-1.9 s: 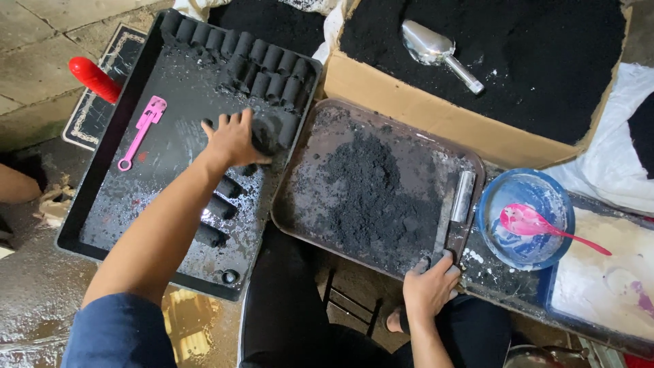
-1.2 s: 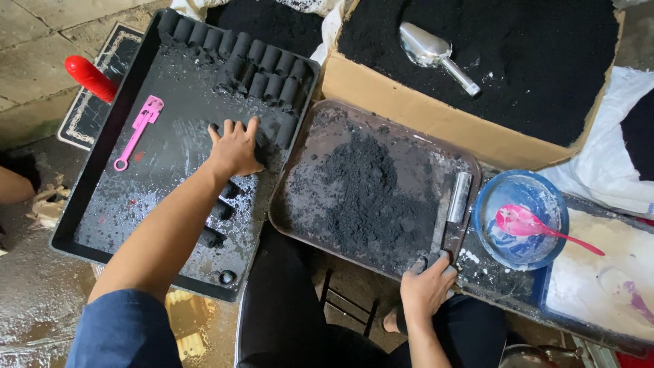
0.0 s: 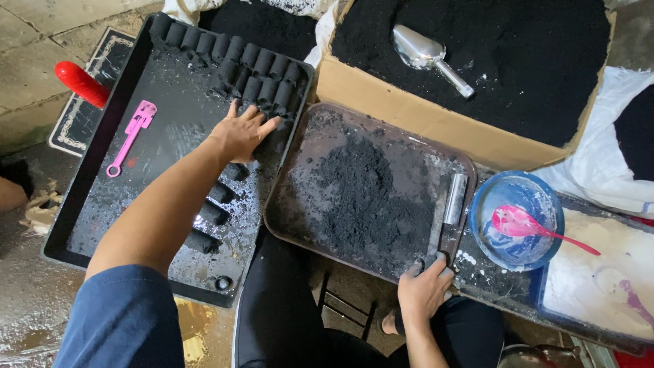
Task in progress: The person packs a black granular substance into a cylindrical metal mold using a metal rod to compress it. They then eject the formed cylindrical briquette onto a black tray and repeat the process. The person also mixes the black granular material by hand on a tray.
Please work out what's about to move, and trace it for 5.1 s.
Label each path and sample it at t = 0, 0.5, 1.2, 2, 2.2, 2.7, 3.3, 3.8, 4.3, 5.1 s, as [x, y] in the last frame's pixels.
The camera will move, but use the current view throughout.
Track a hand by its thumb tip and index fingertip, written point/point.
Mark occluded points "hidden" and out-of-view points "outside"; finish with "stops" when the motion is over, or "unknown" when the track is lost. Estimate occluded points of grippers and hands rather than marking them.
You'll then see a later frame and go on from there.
black cylindrical briquette: hidden [250, 130] [258, 124] [264, 119] [263, 121] [267, 129] stops
black cylindrical briquette: [234, 171] [234, 171] [234, 171] [234, 171] [234, 171] [234, 171] [223, 160] [226, 155] [238, 120] [252, 115]
left hand: [254, 164]/[281, 117] [257, 143]/[242, 125] [265, 136]/[239, 116] [271, 129]/[247, 115] [269, 131]/[247, 116] [233, 147]/[204, 133] [236, 163]/[197, 151] [237, 157]/[207, 156] [245, 128]/[214, 112] [256, 124]/[221, 98]

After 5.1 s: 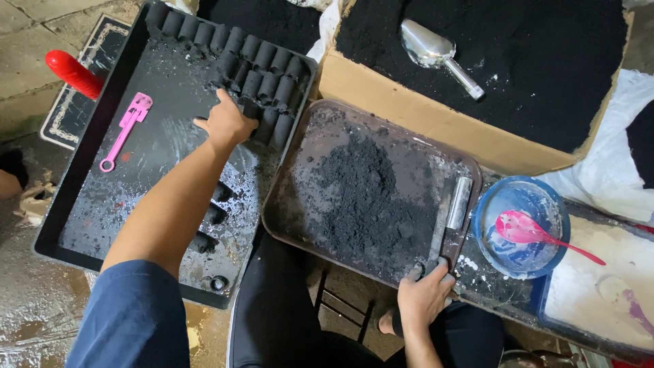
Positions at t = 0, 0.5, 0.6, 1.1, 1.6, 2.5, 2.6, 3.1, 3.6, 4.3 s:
black cylindrical briquette: [221, 191] [221, 191] [221, 191] [221, 191] [198, 189] [197, 177] [195, 171] [199, 175] [195, 179] [204, 181]
left hand: [254, 121]/[218, 93] [254, 121]/[219, 97] [250, 117]/[218, 100] [180, 180]/[180, 148] [190, 192]/[221, 173] [202, 190]/[210, 152] [194, 178]/[198, 139] [205, 179]/[212, 148] [203, 190]/[203, 151] [201, 187]/[207, 169]

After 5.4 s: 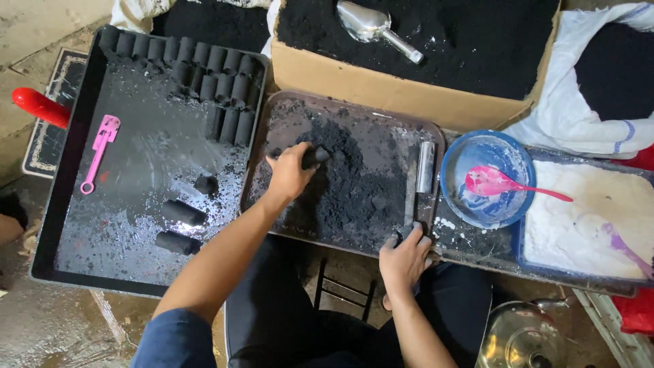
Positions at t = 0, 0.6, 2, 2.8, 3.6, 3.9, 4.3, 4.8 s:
small black briquette chunk: [206, 185] [206, 185] [206, 185] [206, 185] [209, 181] [296, 173] [333, 166] hidden
pile of black granular mixture: [335, 176] [335, 176] [329, 172] [322, 174] [326, 172] stops
left hand: [312, 169]/[312, 149] [318, 169]/[311, 153] [312, 173]/[316, 157] [255, 191]/[259, 171] [207, 191]/[214, 170] [296, 183]/[304, 157] [328, 171]/[334, 155] [320, 182]/[324, 162]
right hand: [395, 237]/[417, 226] [386, 240]/[411, 219] [342, 168]/[337, 154] [333, 164]/[322, 145] [358, 183]/[356, 164] [358, 182]/[359, 164] [342, 172]/[339, 149] [348, 165]/[340, 156]

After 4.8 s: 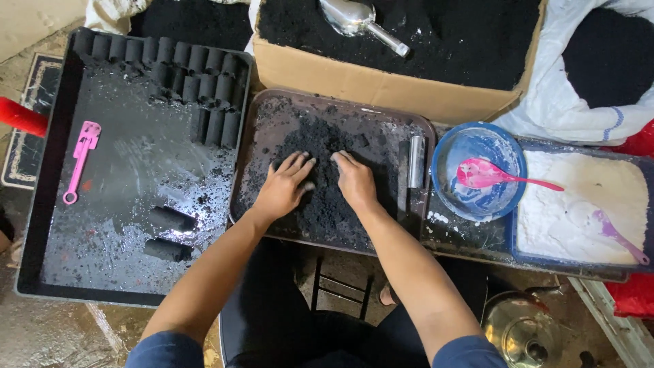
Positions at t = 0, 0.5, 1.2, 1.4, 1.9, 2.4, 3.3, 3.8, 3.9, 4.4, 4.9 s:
left hand: [312, 183]/[315, 163] [304, 200]/[303, 157] [304, 168]/[310, 157] [298, 179]/[306, 163] [299, 198]/[301, 168] [297, 173]/[304, 164] [309, 179]/[311, 160] [310, 180]/[312, 163] [308, 180]/[312, 164] [303, 185]/[312, 169] [298, 201]/[300, 183]
right hand: [340, 164]/[331, 155] [331, 192]/[340, 164] [331, 160]/[320, 145] [328, 176]/[314, 163] [344, 188]/[330, 174] [336, 172]/[324, 151] [347, 173]/[342, 161] [329, 186]/[332, 161] [334, 186]/[333, 163] [337, 188]/[330, 166] [333, 190]/[328, 178]

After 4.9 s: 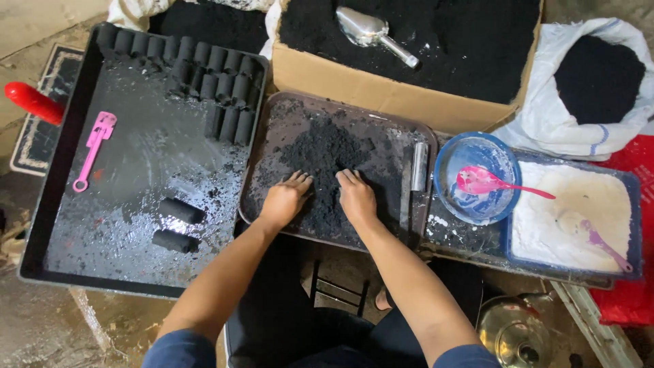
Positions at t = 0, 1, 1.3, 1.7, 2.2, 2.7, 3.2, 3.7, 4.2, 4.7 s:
left hand: [308, 197]/[312, 180] [313, 188]/[288, 160] [317, 192]/[291, 153] [317, 179]/[288, 144] [323, 161]/[309, 129] [307, 230]/[312, 168] [322, 200]/[306, 145] [309, 217]/[299, 156] [304, 192]/[296, 136] [304, 177]/[314, 154]
right hand: [342, 188]/[338, 176] [339, 205]/[363, 191] [362, 190]/[379, 171] [361, 173]/[375, 155] [346, 149]/[347, 133] [349, 226]/[343, 180] [332, 194]/[326, 150] [347, 209]/[340, 160] [338, 183]/[360, 151] [344, 183]/[346, 164]

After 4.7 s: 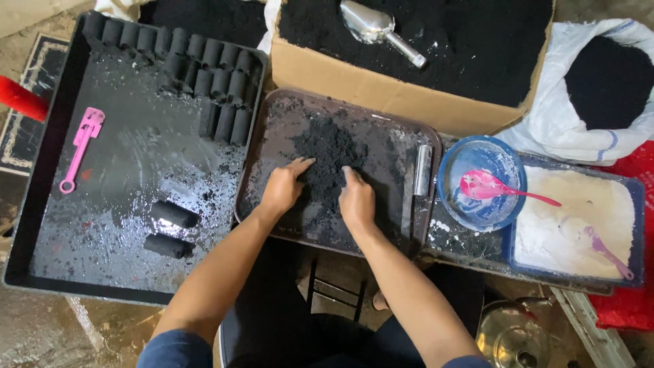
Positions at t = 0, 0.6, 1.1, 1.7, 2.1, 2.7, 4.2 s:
left hand: [302, 181]/[313, 158] [304, 157]/[317, 147] [322, 177]/[306, 137] [309, 175]/[321, 151] [308, 160]/[321, 146] [316, 180]/[305, 143] [306, 178]/[312, 165]
right hand: [344, 188]/[346, 168] [335, 161]/[338, 156] [352, 155]/[355, 140] [340, 175]/[337, 153] [349, 163]/[345, 144] [357, 179]/[358, 157] [348, 188]/[341, 173]

